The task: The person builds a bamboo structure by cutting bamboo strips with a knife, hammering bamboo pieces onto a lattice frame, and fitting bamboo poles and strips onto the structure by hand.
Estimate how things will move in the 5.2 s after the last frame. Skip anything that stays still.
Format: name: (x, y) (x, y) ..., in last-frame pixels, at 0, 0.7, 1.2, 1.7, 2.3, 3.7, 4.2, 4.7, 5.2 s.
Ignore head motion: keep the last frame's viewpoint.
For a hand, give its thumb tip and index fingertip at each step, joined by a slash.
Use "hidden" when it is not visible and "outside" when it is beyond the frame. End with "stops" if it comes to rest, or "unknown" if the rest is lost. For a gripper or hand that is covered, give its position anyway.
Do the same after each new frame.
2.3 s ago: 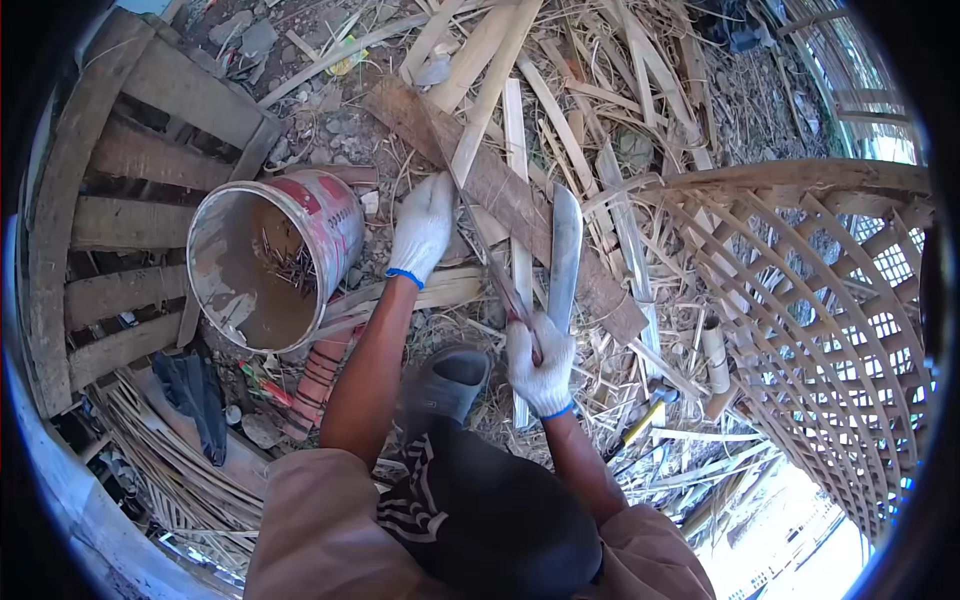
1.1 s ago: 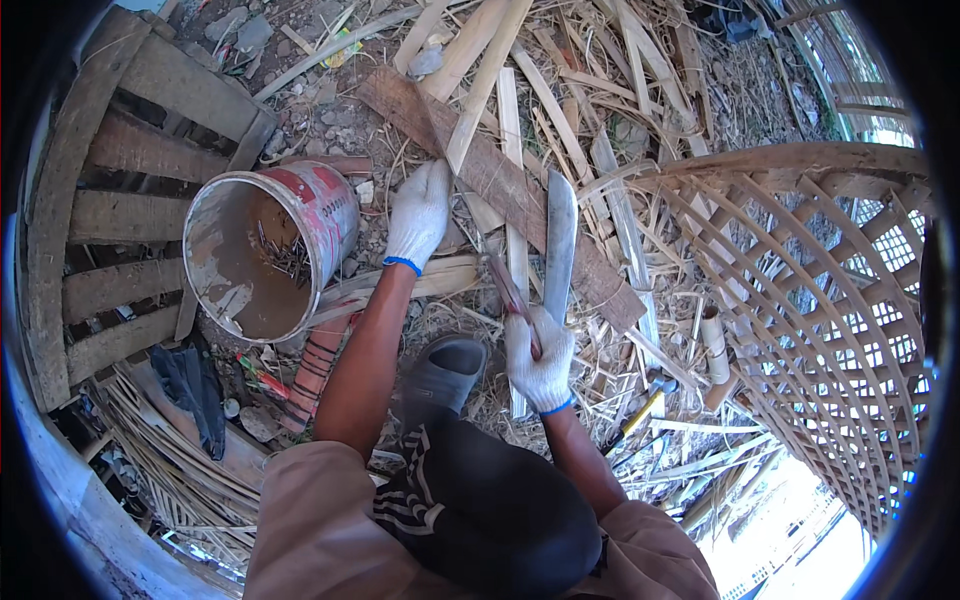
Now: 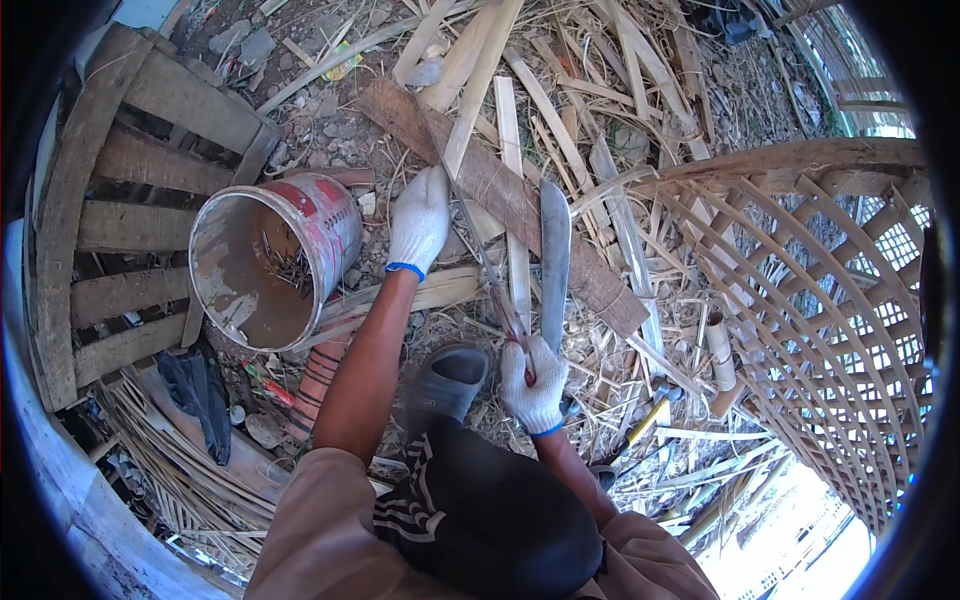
hand saw with wooden handle: (475, 246) (473, 232) (477, 235) (456, 186) (477, 226) (471, 221) (473, 190) (443, 168) (443, 168)
short flat bamboo piece: hidden hidden hidden hidden hidden hidden hidden (479, 281) (603, 392)
left hand: (436, 165)/(442, 177) (442, 168)/(451, 179) (443, 165)/(445, 172) (442, 170)/(451, 180) (444, 164)/(451, 176) (433, 153)/(443, 173) (427, 154)/(434, 172) (480, 195)/(537, 200) (664, 303)/(692, 344)
right hand: (512, 338)/(510, 343) (508, 324)/(508, 311) (511, 318)/(508, 324) (473, 246)/(477, 247) (505, 317)/(504, 312) (504, 307)/(502, 302) (539, 293)/(529, 294) (606, 391)/(621, 345) (667, 433)/(678, 401)

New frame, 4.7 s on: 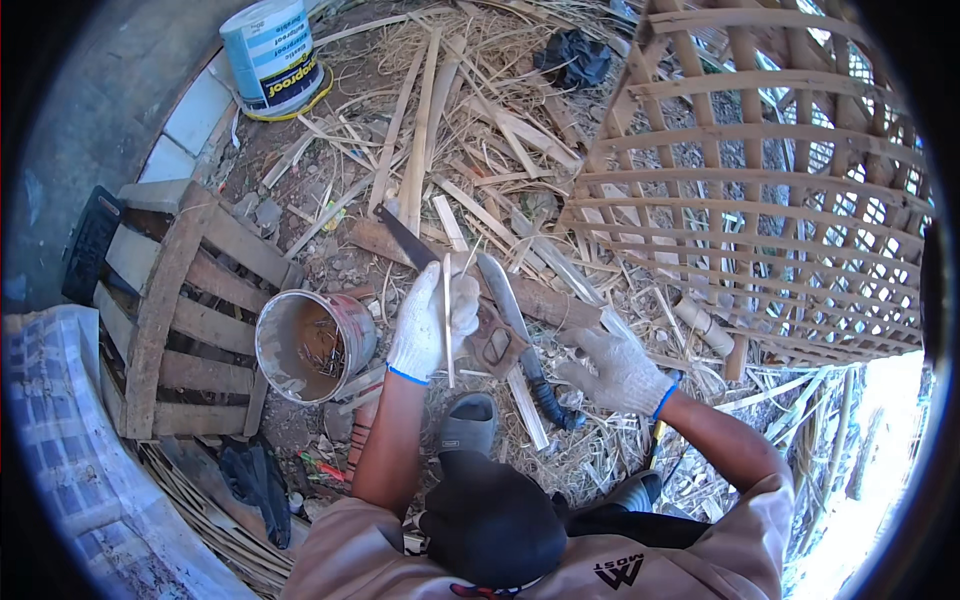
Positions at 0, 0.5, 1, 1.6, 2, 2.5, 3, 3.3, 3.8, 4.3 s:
short flat bamboo piece: (447, 319) (536, 342) (713, 327) (705, 347) (701, 357) (701, 389) (777, 402) (813, 406) (789, 372) (782, 351)
yellow-handled hammer: (657, 427) (657, 427) (657, 427) (657, 427) (657, 427) (657, 427) (667, 414) (697, 422) (791, 499) (736, 435)
left hand: (428, 264)/(466, 257) (541, 266)/(583, 285) (741, 310)/(737, 305) (737, 335)/(768, 340) (720, 351)/(718, 343) (726, 382)/(719, 365) (763, 371)/(767, 357) (817, 396)/(818, 400) (789, 361)/(786, 363) (790, 349)/(785, 349)
right hand: (569, 366)/(571, 333) (620, 365)/(620, 341) (698, 348)/(691, 346) (727, 356)/(712, 338) (699, 372)/(683, 363) (700, 402)/(682, 398) (645, 416)/(647, 415) (673, 427)/(680, 422) (772, 498)/(773, 494) (732, 411)/(720, 411)

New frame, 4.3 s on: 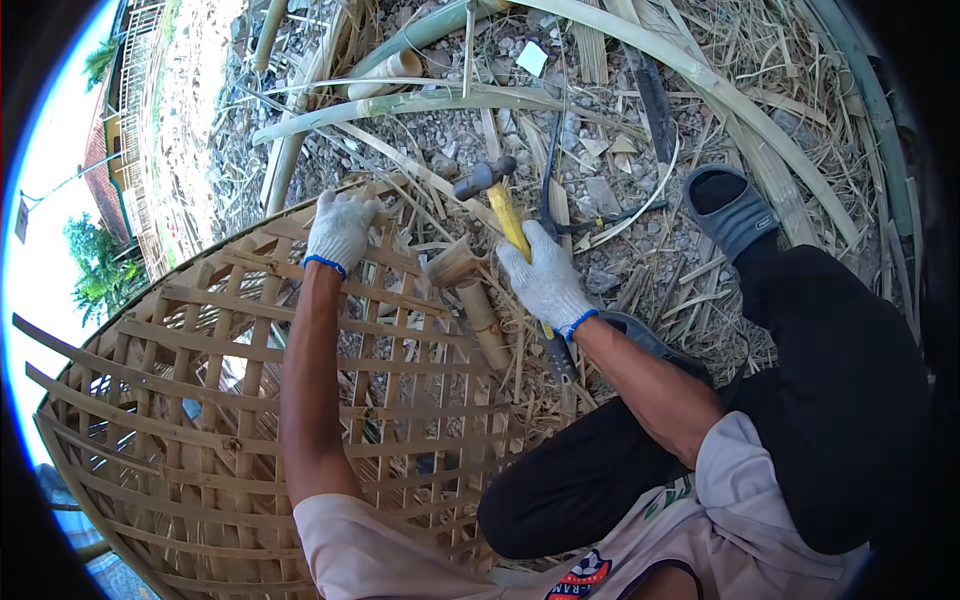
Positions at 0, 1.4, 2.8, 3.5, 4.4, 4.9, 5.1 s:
short flat bamboo piece: (378, 216) (392, 228) (389, 228) (386, 229) (386, 233) (396, 223) (392, 227)
yellow-handled hammer: (514, 232) (446, 263) (438, 267) (446, 253) (440, 259) (445, 245) (470, 238)
left hand: (365, 218)/(373, 212) (373, 231)/(385, 218) stops
right hand: (502, 249)/(516, 247) (434, 266)/(443, 280) (429, 276)/(443, 281) (426, 263)/(434, 275) (430, 273)/(440, 279) (434, 253)/(443, 266) (429, 255)/(437, 272)

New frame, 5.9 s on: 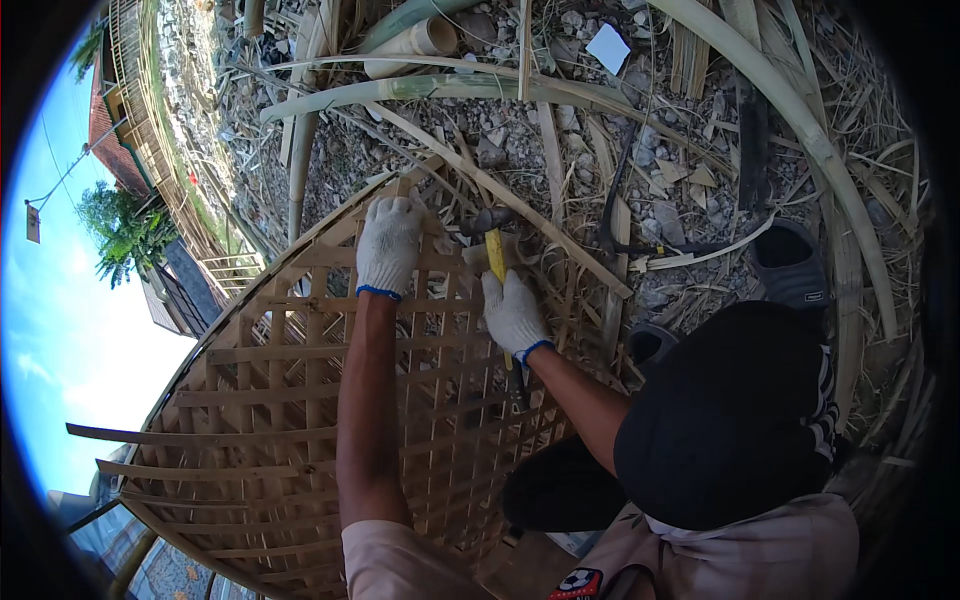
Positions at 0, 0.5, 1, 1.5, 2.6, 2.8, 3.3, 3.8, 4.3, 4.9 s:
short flat bamboo piece: (427, 223) (404, 227) (401, 223) (393, 217) (401, 221) (394, 226) (394, 226) (394, 226) hidden hidden
yellow-handled hammer: (497, 264) (474, 263) (482, 245) (463, 253) (553, 212) (545, 213) (566, 202) (561, 200) (577, 219) (577, 219)
left hand: (412, 229)/(414, 218) (365, 230)/(367, 207) (358, 207)/(351, 200) (362, 206)/(334, 228) (367, 207)/(341, 217) (348, 204)/(329, 206) (476, 312)/(464, 292) (603, 350)/(590, 329) (609, 368)/(589, 354) (708, 369)/(712, 341)
right hand: (484, 274)/(497, 284) (468, 275)/(478, 283) (472, 256)/(484, 272) (455, 262)/(465, 277) (536, 217)/(541, 236) (529, 220)/(534, 237) (559, 216)/(573, 221) (554, 244)/(569, 203) (490, 297)/(509, 283) (527, 246)/(500, 209)

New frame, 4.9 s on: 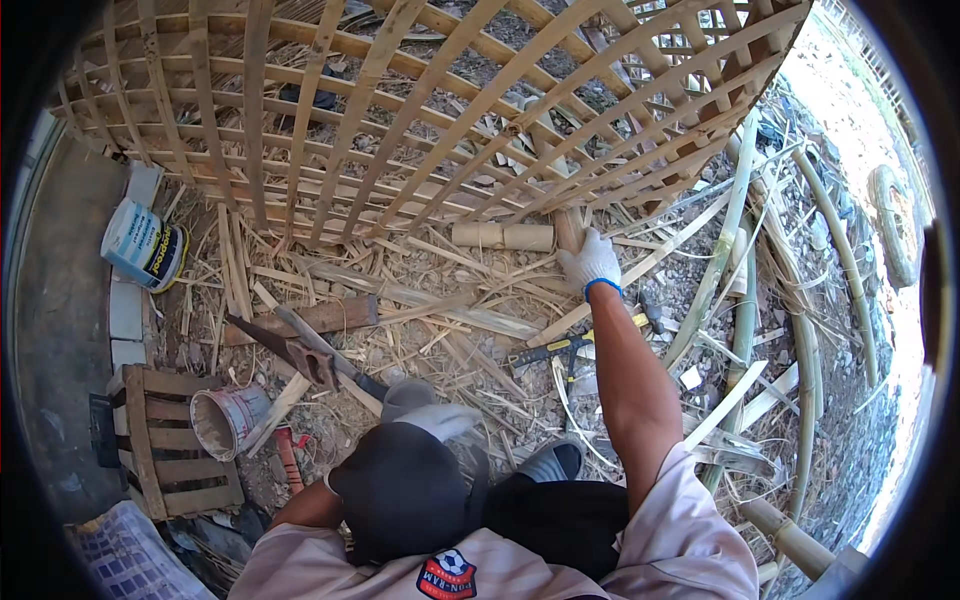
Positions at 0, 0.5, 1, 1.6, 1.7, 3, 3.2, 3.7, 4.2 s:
long split bamboo section: (569, 229) (579, 233) (598, 343) (787, 415) (787, 415) hidden hidden hidden hidden
short bamboo tube: (502, 235) (502, 235) (517, 236) (505, 266) (504, 269) (742, 428) stops
long green bamboo strip: (730, 232) (730, 232) (730, 232) (730, 232) (730, 232) (730, 232) (703, 230) (721, 231) (724, 261)
left hand: (467, 427)/(477, 420) (415, 373)/(424, 360) (511, 252)/(507, 242) (485, 285)/(487, 249) (486, 289)/(487, 250) (411, 406)/(411, 378) (411, 402)/(415, 379) (403, 400)/(410, 387) (397, 396)/(403, 383)
right hand: (559, 253)/(588, 237) (588, 265)/(613, 258) (599, 471)/(630, 455) (715, 441)/(723, 432) (695, 420)/(703, 409) (713, 323)/(714, 321) (669, 307)/(690, 299) (693, 308)/(704, 298) (712, 328)/(712, 311)

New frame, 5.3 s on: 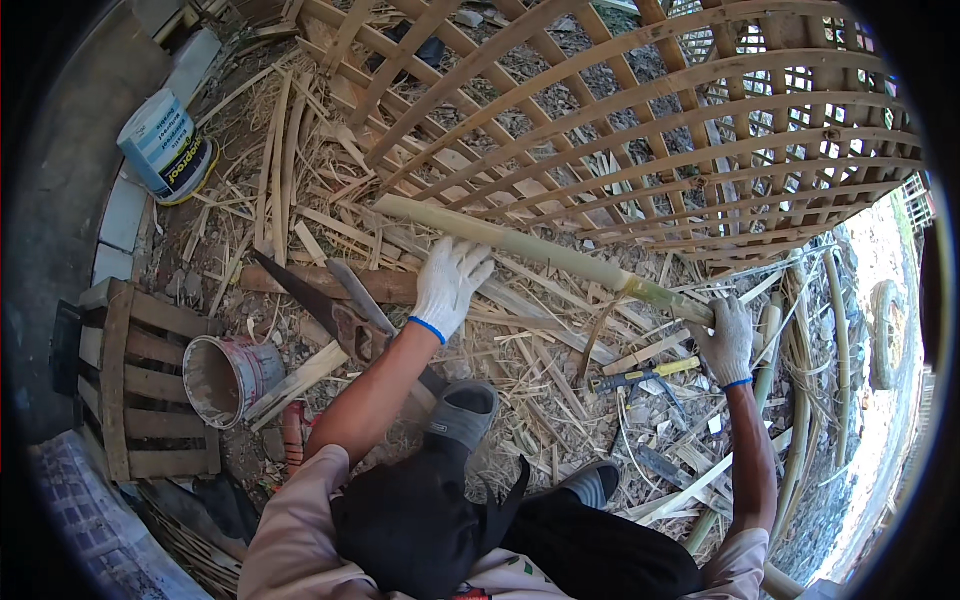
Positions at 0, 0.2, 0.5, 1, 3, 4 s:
long green bamboo strip: (547, 255) (553, 245) (578, 242) (569, 252) hidden hidden
long pale bamboo strip: (705, 483) (705, 483) (705, 483) (705, 483) (705, 483) (716, 505)
left hand: (445, 234)/(466, 229) (457, 219)/(473, 223) (443, 200)/(455, 211) (423, 218)/(430, 227) (488, 372)/(493, 356) (491, 407)/(506, 399)
right hand: (699, 325)/(710, 308) (698, 298)/(704, 283) (667, 272)/(675, 262) (681, 286)/(696, 268) unknown

